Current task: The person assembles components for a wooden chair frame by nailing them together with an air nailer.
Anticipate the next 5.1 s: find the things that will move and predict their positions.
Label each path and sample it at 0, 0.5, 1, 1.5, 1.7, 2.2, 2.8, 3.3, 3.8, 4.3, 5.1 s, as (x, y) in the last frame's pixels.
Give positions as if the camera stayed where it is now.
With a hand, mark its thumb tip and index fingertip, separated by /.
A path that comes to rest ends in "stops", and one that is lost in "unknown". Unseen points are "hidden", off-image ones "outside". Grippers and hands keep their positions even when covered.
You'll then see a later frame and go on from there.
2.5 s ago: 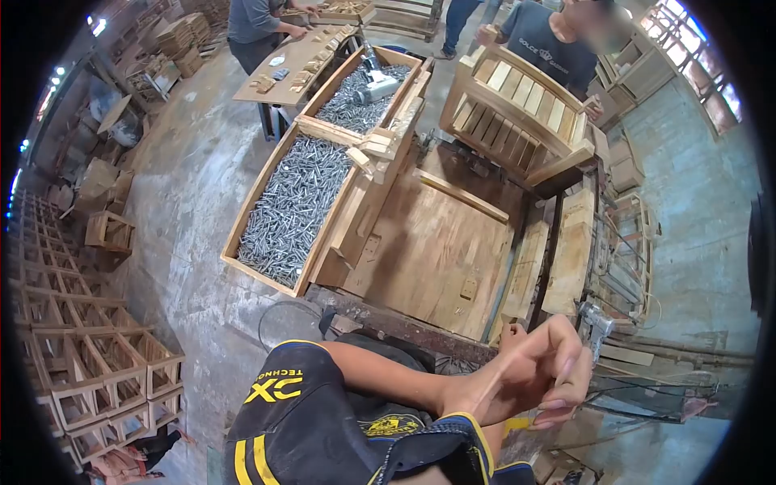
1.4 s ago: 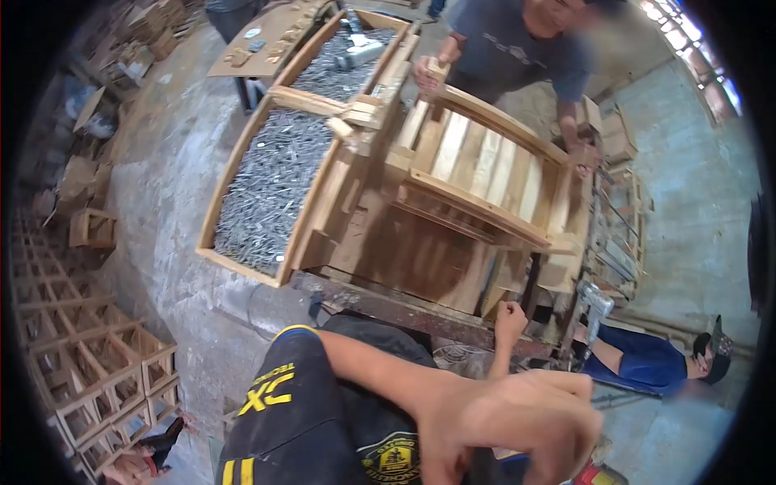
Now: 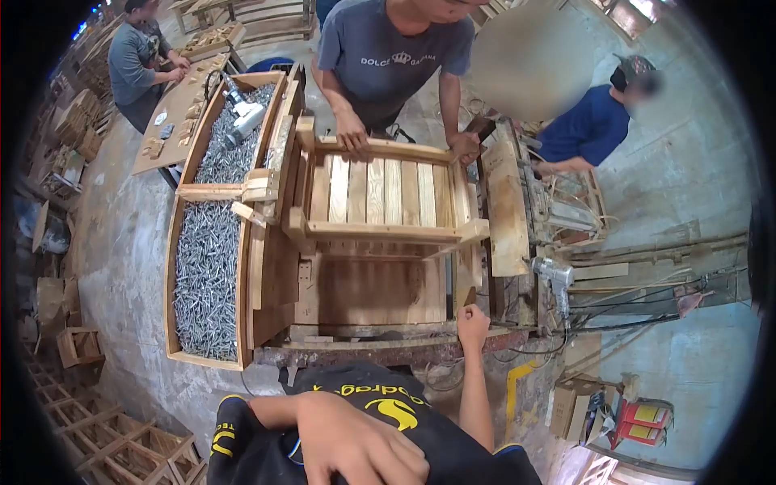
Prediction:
small wooden corner block: hidden hidden hidden hidden hidden hidden hidden hidden (283, 190) (320, 222) (302, 224)
small wooden corner block: hidden hidden hidden hidden hidden hidden hidden hidden (279, 199) (312, 226) (311, 237)
small wooden corner block: hidden hidden hidden hidden hidden hidden hidden hidden (271, 206) (304, 229) (301, 240)
small wooden corner block: (249, 213) (249, 213) (249, 213) (244, 211) (246, 203) (249, 206) (257, 203) (251, 206) (278, 220) (307, 244) (298, 262)
left hand: outside outside outside (249, 229)/(236, 230) (246, 208)/(233, 216) (245, 204)/(250, 214) (244, 208)/(246, 219) (256, 256)/(260, 261) (246, 219)/(282, 196) (278, 221)/(314, 209) (278, 234)/(311, 227)
right hand: (464, 309)/(466, 312) (460, 309)/(463, 311) (462, 307)/(465, 311) (463, 309)/(465, 313) (465, 308)/(466, 312) (466, 307)/(467, 312) (466, 307)/(467, 310) (255, 221)/(252, 160) (274, 226)/(295, 165) (328, 210)/(329, 212) (305, 220)/(307, 218)

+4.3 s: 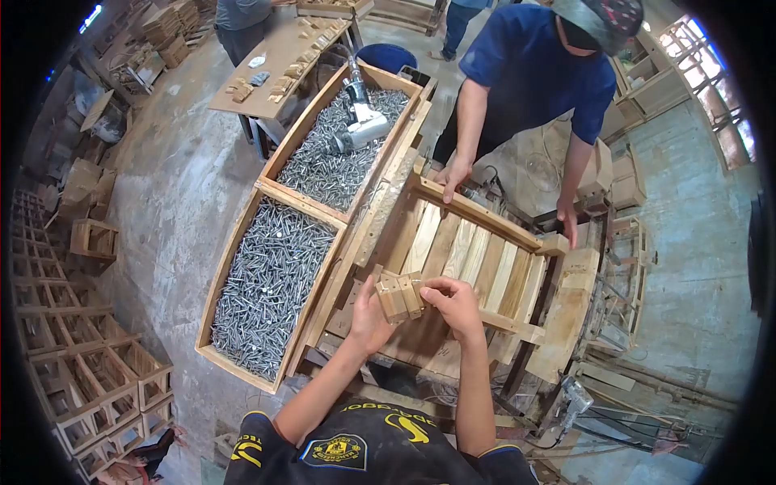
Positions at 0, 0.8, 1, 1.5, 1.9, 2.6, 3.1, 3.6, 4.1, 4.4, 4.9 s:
small wooden corner block: (413, 296) (383, 265) hidden hidden hidden (385, 262) stops
small wooden corner block: (404, 297) (399, 312) (405, 304) (440, 252) (415, 199) stops
small wooden corner block: (395, 299) (388, 314) (395, 307) (405, 283) (400, 293) (445, 289) (512, 275) (528, 259) stops
small wooden corner block: (387, 303) (374, 321) (380, 312) (392, 288) (389, 300) (431, 291) (434, 283) (423, 302) (470, 289) (508, 316) (506, 320)
left hand: (369, 275)/(410, 276) (367, 295)/(402, 296) (374, 285)/(406, 286) (387, 262)/(413, 263) (384, 275)/(410, 274) (426, 267)/(446, 268) (430, 259)/(447, 264) (421, 283)/(435, 285) (486, 287)/(480, 294) (519, 316)/(513, 311) (512, 318)/(507, 316)
right hand: (427, 288)/(424, 286) (387, 263)/(390, 260) (404, 255)/(404, 253) (439, 238)/(434, 241) (414, 194)/(415, 202) (451, 294)/(453, 280) (520, 273)/(514, 273) (534, 257)/(530, 255) (549, 286)/(544, 285) (575, 410)/(575, 406) (595, 429)/(593, 427)

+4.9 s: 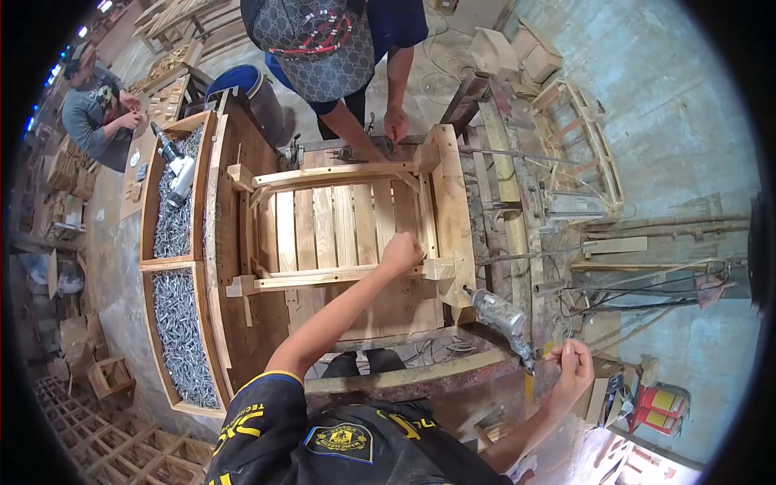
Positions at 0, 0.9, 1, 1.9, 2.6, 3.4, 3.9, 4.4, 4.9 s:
left hand: (418, 251)/(414, 252) (416, 271)/(414, 264) (415, 275)/(414, 264) (412, 291)/(409, 260) (413, 278)/(417, 255) (280, 297)/(274, 299) (268, 286)/(270, 285) (275, 286)/(273, 285) (275, 269)/(271, 274)
right hand: (569, 346)/(566, 343) (523, 325)/(523, 301) (505, 339)/(510, 316) (487, 326)/(491, 316) (388, 178)/(403, 159) (395, 181)/(409, 161) (255, 196)/(261, 178) (292, 195)/(295, 174) (507, 316)/(480, 330)

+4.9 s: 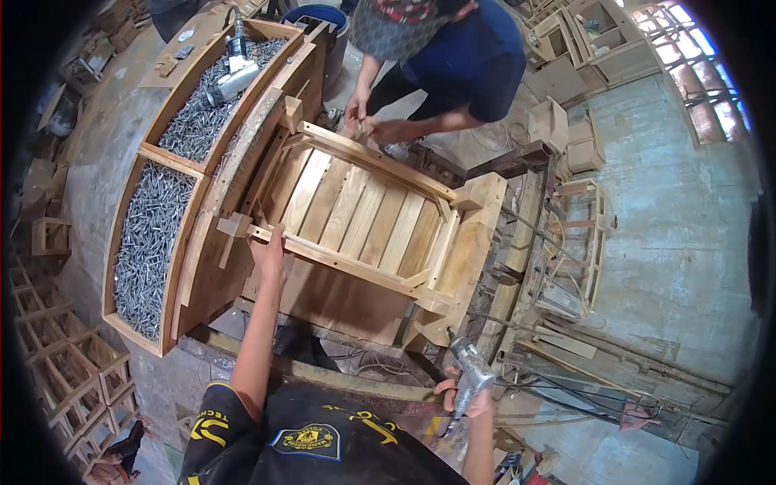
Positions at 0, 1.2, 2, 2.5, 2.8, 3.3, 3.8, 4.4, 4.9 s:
silver pneumatic nailer: (472, 367) (457, 158) (458, 140) (459, 139) (453, 132) (452, 129) (443, 154) (427, 114) (335, 112)
left hand: (279, 224)/(270, 227) (415, 284)/(415, 297) (415, 286)/(413, 295) (414, 286)/(412, 294) (416, 288)/(413, 295) (415, 288)/(410, 294) (414, 286)/(410, 293) (289, 242)/(270, 245) (264, 237)/(263, 235)
right hand: (477, 370)/(447, 372) (457, 168)/(470, 164) (454, 161)/(466, 150) (464, 158)/(466, 144) (468, 145)/(462, 133) (470, 143)/(467, 131) (463, 164)/(455, 150) (431, 137)/(433, 120) (344, 119)/(346, 116)

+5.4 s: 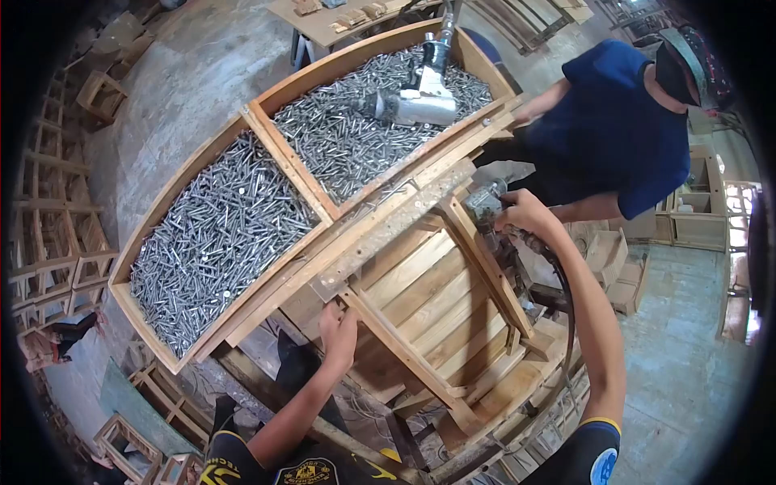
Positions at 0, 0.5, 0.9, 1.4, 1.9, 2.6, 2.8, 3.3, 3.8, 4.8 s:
silver pneumatic nailer: (487, 205) (495, 203) (602, 299) outside outside outside outside outside (373, 480) outside
handful of metal screws: hidden hidden hidden hidden hidden (172, 251) (172, 265) (170, 272) (180, 299) (143, 330)
left hand: (352, 311)/(350, 309) (352, 311)/(351, 300) (356, 309)/(351, 293) (293, 341)/(301, 328) (242, 272)/(231, 259) (184, 212)/(175, 232) (178, 222)/(176, 241) (193, 276)/(183, 269) (200, 304)/(190, 289) (153, 330)/(170, 312)
right hand: (500, 222)/(500, 213) (510, 221)/(508, 203) (586, 364)/(614, 310) outside outside outside outside outside outside/(377, 479) outside

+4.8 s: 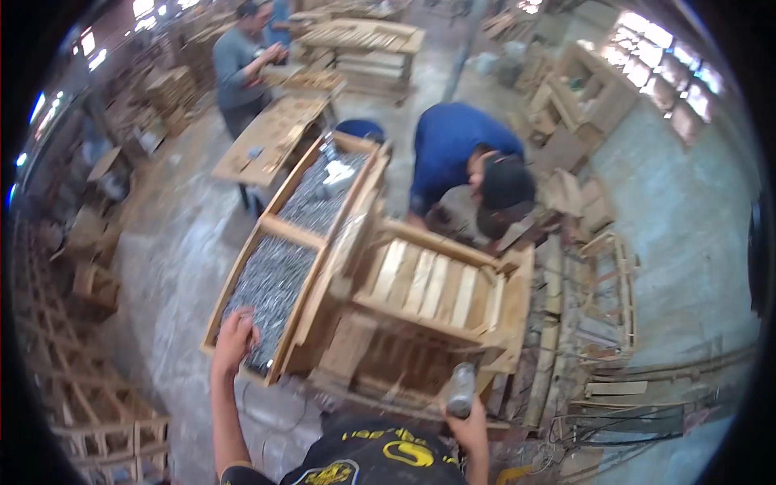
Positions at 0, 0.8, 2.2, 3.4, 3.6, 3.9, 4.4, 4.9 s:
silver pneumatic nailer: (461, 390) (491, 362) (498, 337) (454, 344) (449, 338) (451, 329) (442, 318) (407, 320)
handful of metal screws: (244, 327) (466, 353) (451, 369) (424, 332) (427, 333) (424, 330) (378, 356) (363, 312)
left hand: (253, 319)/(260, 312) (473, 339)/(477, 348) (452, 359)/(458, 364) (426, 316)/(428, 328) (423, 317)/(432, 324) (420, 317)/(429, 320) (382, 348)/(382, 355) (365, 302)/(368, 311)
right hand: (443, 407)/(459, 395) (488, 377)/(492, 365) (497, 352)/(495, 348) (455, 363)/(452, 348) (450, 357)/(449, 341) (453, 349)/(449, 337) (442, 336)/(440, 330) (403, 341)/(402, 329)

